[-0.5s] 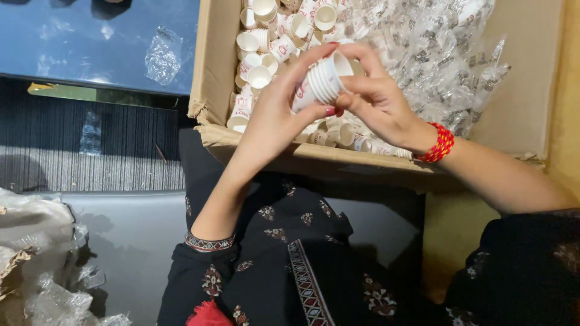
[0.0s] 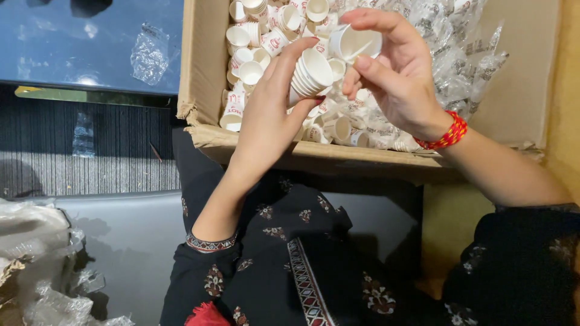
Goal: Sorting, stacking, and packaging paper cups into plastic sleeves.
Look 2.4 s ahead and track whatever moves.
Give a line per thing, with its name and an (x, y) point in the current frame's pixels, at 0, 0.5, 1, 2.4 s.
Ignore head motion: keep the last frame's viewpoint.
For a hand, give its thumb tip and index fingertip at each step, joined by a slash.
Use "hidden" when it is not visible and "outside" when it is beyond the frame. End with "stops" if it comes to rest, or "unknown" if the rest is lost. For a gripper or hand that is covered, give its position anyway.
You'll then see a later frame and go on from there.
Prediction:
stack of white paper cups: (306, 77) (319, 83) (283, 57) (263, 57)
white paper cup: (354, 43) (335, 74) (287, 34) hidden
left hand: (315, 99)/(311, 41) (327, 108)/(322, 50) (312, 69)/(276, 28) (294, 60)/(253, 16)
right hand: (358, 63)/(356, 35) (346, 73)/(336, 28) (319, 62)/(317, 42) (291, 61)/(289, 39)

